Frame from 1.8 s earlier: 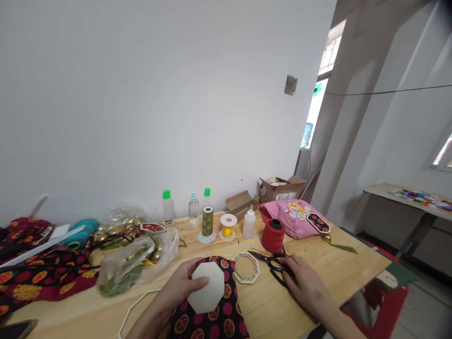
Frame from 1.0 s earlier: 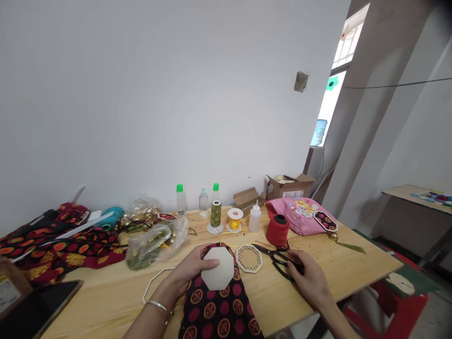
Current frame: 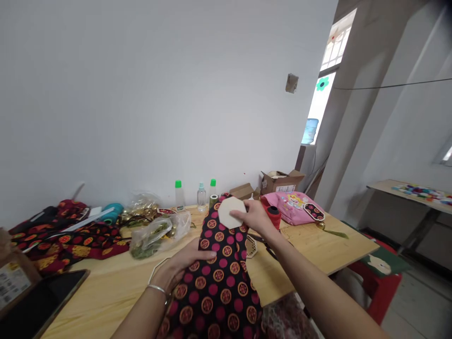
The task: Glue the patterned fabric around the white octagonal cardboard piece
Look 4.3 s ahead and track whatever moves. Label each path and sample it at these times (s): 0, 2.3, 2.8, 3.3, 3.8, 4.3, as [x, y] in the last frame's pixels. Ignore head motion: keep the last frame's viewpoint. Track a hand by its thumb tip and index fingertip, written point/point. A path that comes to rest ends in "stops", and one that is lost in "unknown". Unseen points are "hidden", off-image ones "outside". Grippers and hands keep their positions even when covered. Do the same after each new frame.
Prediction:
black fabric with red and orange circle pattern: [215, 278] [226, 273] [222, 269] [216, 270] [225, 253] [235, 212]
white octagonal cardboard piece: [232, 213] hidden hidden hidden [265, 232] [263, 167]
left hand: [218, 254]/[225, 236] [178, 270]/[182, 271] [187, 262]/[190, 262] [194, 251]/[200, 249] [194, 240]/[200, 240] [188, 221]/[184, 222]

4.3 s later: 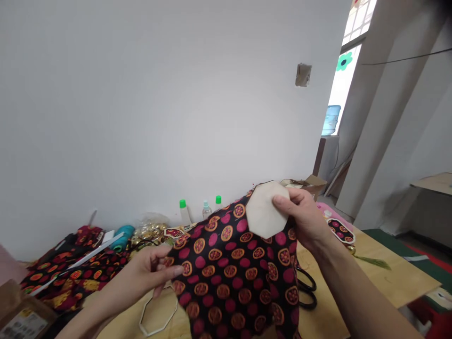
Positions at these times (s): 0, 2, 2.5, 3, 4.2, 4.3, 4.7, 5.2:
black fabric with red and orange circle pattern: [233, 273] hidden [235, 299] [205, 318] [219, 314] [219, 315] [220, 318] [218, 314]
white octagonal cardboard piece: [268, 209] hidden [279, 280] [231, 304] [214, 284] [214, 284] [215, 287] hidden

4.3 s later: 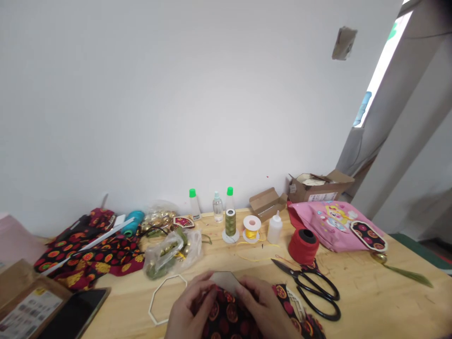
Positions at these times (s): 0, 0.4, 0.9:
left hand: [218, 288]/[221, 287] [218, 294]/[219, 290] [216, 288]/[221, 276]
right hand: [239, 284]/[230, 291] [241, 294]/[235, 283] [236, 285]/[233, 299]

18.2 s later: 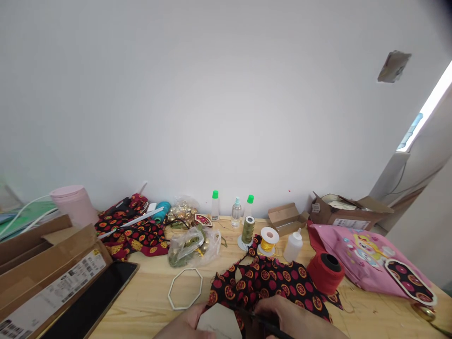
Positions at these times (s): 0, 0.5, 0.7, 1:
right hand: outside/[256, 329] outside/[272, 337] outside/[267, 335] outside/[253, 326]

